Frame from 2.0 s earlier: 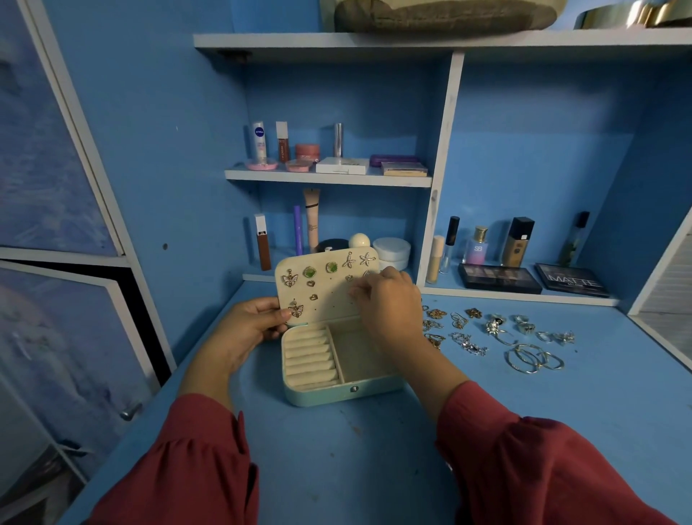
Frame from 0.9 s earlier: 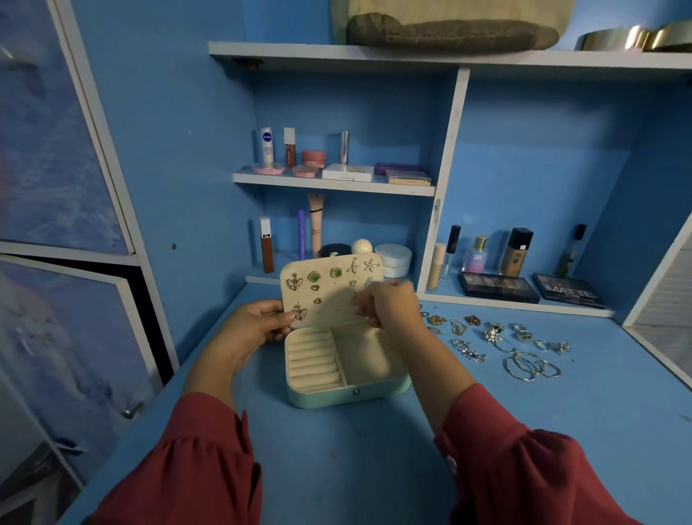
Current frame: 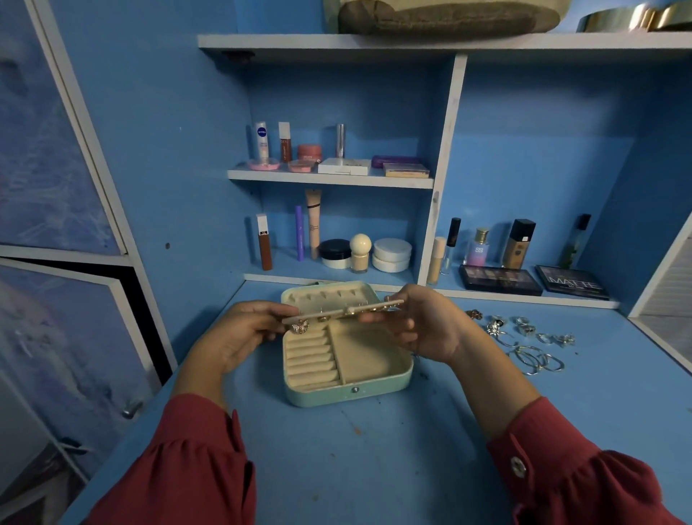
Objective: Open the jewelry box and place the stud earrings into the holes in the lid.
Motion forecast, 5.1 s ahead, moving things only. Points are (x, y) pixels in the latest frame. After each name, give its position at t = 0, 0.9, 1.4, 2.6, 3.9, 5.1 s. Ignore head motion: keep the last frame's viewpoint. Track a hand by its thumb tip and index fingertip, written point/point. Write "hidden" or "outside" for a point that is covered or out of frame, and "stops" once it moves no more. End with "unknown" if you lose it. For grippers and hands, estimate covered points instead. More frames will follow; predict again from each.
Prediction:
left hand: (282, 330)/(299, 317) (420, 402)/(424, 393) (407, 401)/(418, 391) (362, 306)/(364, 310) (358, 308)/(360, 315) (307, 276)/(319, 276)
right hand: (390, 305)/(386, 303) (387, 315)/(377, 304) (394, 320)/(380, 310) (394, 322)/(389, 307) (394, 326)/(386, 309) (412, 293)/(389, 296)

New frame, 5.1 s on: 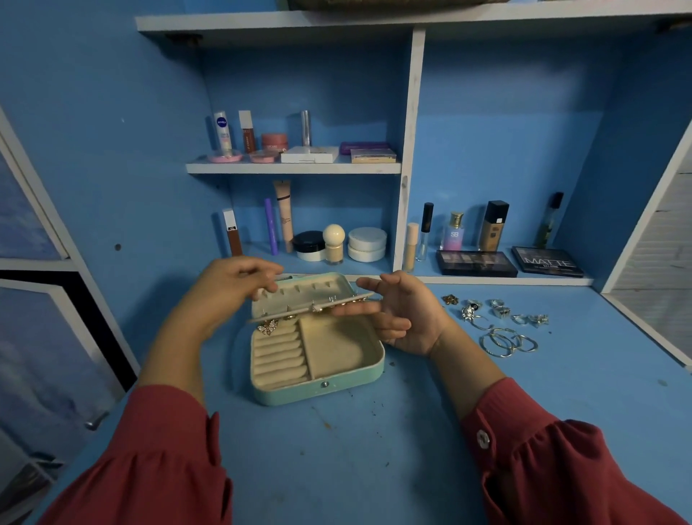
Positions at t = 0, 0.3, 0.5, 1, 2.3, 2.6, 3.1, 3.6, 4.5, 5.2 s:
small silver stud earring: hidden hidden hidden hidden hidden hidden (381, 301) (344, 292) stops
left hand: (272, 271)/(284, 270) (246, 322)/(261, 301) (250, 326)/(261, 313) (252, 304)/(259, 296) stops
right hand: (378, 282)/(358, 286) (376, 270)/(356, 284) (380, 271)/(355, 280) (403, 307)/(403, 307) (411, 325)/(411, 331) (402, 349)/(399, 344) (387, 302)/(380, 299) (347, 290)/(344, 290) (345, 286)/(352, 284) (343, 288)/(349, 288)

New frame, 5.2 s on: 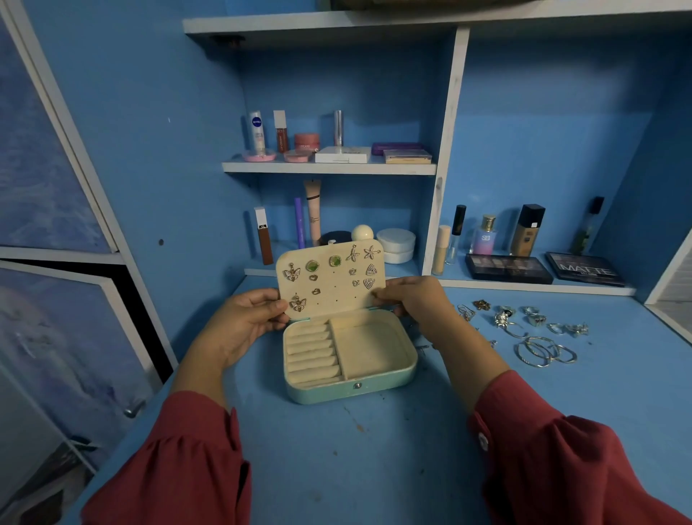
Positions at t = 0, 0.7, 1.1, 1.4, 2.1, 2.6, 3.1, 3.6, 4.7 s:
left hand: (284, 306)/(294, 298) (285, 315)/(294, 311) (282, 326)/(295, 313) (323, 260)/(330, 253) (440, 384)/(437, 382) (425, 381)/(424, 381) (359, 257)/(365, 256) (377, 292)/(385, 286) (375, 297)/(383, 296)
right hand: (374, 290)/(379, 290) (388, 283)/(378, 289) (392, 295)/(388, 297) (392, 299)/(385, 299) (390, 298)/(382, 298) (391, 300)/(386, 296) (392, 300)/(395, 293) stops

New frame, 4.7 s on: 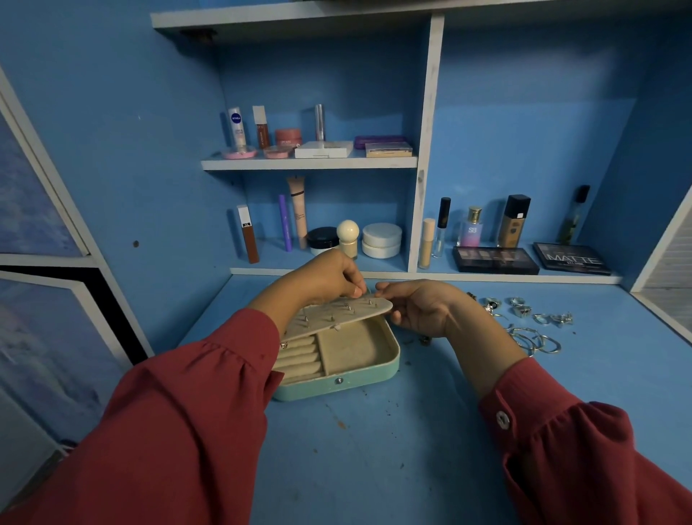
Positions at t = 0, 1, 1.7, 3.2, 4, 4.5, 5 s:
left hand: (359, 293)/(366, 291) (359, 295)/(365, 288) (358, 296)/(368, 287) (356, 294)/(356, 298) (325, 272)/(337, 280) (263, 327)/(274, 308) (271, 303)/(280, 299)
right hand: (375, 296)/(378, 290) (375, 297)/(379, 292) (375, 297)/(377, 291) (375, 299)/(379, 293) (380, 298)/(366, 291) (368, 287)/(357, 285) (387, 286)/(385, 289)

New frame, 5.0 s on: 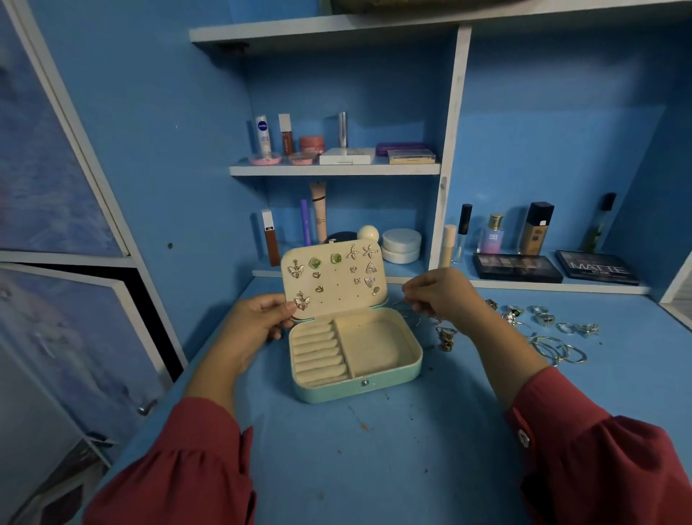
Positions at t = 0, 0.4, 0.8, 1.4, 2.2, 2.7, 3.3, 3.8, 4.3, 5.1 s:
tiny dark stud earring: hidden hidden hidden (367, 307) (321, 304) (321, 304) (323, 301) hidden hidden hidden
left hand: (294, 305)/(302, 301) (294, 304)/(302, 300) (294, 303)/(303, 300) (295, 303)/(302, 298) (295, 304)/(302, 297) (292, 304)/(300, 306) (295, 313)/(306, 303) (288, 296)/(302, 290) (307, 315)/(297, 307) (306, 318)/(302, 306)
right hand: (408, 292)/(405, 294) (431, 339)/(427, 336) (429, 341)/(421, 341) (375, 308)/(366, 303) (328, 300)/(336, 285) (327, 297)/(338, 285) (337, 297)/(346, 282) (418, 311)/(416, 309) (427, 371)/(421, 363) (430, 364)/(416, 359)

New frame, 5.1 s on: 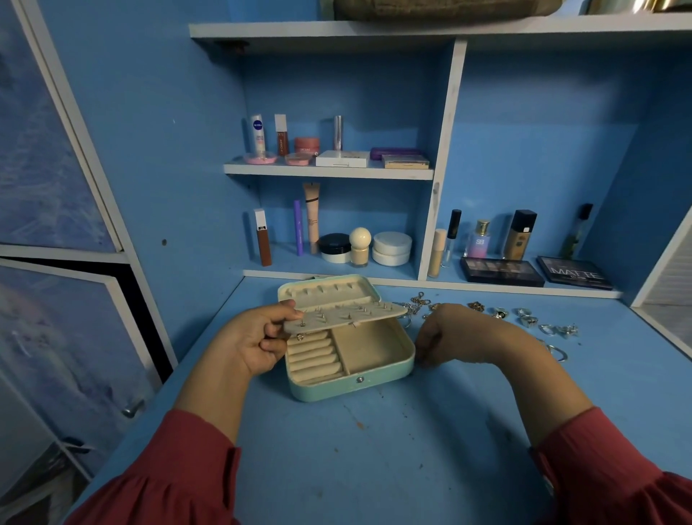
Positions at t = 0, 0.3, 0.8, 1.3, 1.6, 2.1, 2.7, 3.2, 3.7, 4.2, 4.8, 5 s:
right hand: (423, 363)/(409, 358) (428, 371)/(412, 360) (416, 367)/(406, 360) (418, 360)/(411, 356) (419, 354)/(416, 353) (391, 279)/(390, 285) (325, 298)/(334, 293) (305, 307)/(304, 295) (305, 306)/(303, 296) (305, 309)/(314, 301) stops

